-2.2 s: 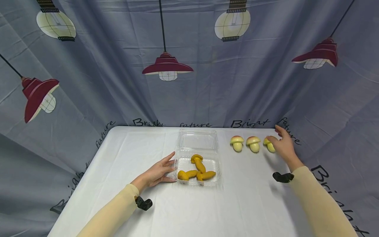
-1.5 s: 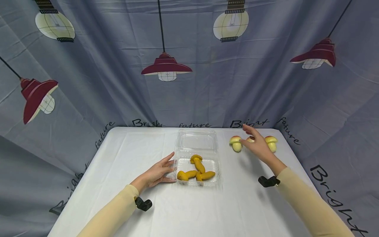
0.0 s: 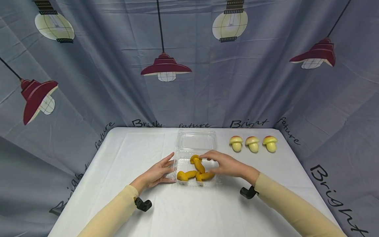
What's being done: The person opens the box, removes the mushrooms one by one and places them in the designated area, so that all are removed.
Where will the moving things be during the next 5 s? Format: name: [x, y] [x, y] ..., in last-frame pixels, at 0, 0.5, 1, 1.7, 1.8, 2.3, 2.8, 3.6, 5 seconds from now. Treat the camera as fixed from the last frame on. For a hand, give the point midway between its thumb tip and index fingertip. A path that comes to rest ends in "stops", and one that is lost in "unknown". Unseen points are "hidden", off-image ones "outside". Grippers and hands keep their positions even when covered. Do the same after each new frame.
orange-yellow mushroom: [205, 176] [205, 176] [205, 176] [204, 176] [204, 176] [204, 176] [203, 176] [203, 160] [233, 145]
right hand: [208, 165] [205, 172] [206, 176] [205, 179] [205, 179] [206, 178] [205, 177] [207, 159] [239, 141]

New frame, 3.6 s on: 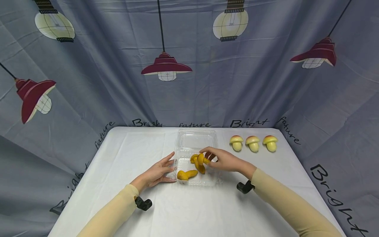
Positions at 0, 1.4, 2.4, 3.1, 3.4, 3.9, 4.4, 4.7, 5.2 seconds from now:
orange-yellow mushroom: [204, 159] [233, 145] [241, 153] [239, 160] [239, 162] [238, 164] stops
right hand: [207, 159] [239, 141] [248, 149] [246, 155] [246, 158] [245, 161] stops

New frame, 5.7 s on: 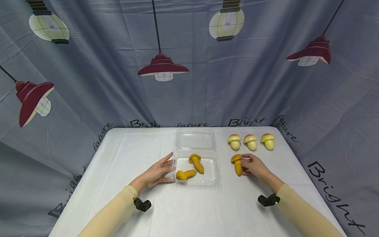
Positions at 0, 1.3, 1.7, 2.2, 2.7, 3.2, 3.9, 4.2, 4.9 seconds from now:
right hand: [246, 160] [255, 160] [256, 154] [247, 149] [231, 149] [215, 153] [196, 168] [192, 171] [189, 176]

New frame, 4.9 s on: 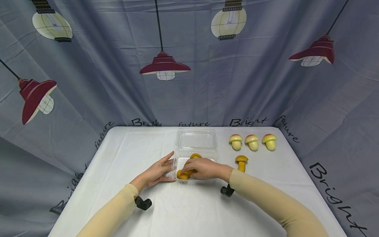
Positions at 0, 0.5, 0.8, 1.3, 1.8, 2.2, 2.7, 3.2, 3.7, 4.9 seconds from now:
orange-yellow mushroom: [185, 174] [185, 174] [185, 174] [184, 174] [183, 173] [183, 173] [184, 171] [187, 162] [193, 156] [218, 147]
right hand: [189, 175] [188, 175] [188, 176] [186, 176] [185, 176] [185, 174] [187, 171] [191, 163] [197, 155] [222, 144]

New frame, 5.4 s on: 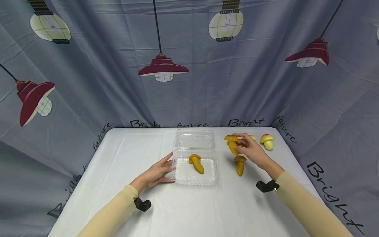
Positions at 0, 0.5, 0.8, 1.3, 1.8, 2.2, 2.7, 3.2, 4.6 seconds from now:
orange-yellow mushroom: [233, 144] [246, 145] [251, 148] [258, 154] [257, 159] [257, 163] stops
right hand: [238, 142] [251, 142] [257, 144] [264, 151] [263, 156] [264, 160] [264, 162] stops

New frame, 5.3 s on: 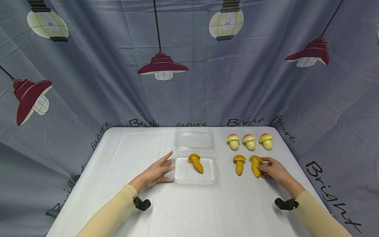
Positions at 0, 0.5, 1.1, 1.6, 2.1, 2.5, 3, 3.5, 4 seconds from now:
right hand: [263, 164] [265, 164] [270, 164] [270, 156] [255, 149] [239, 148] [220, 151] [208, 154] [202, 156]

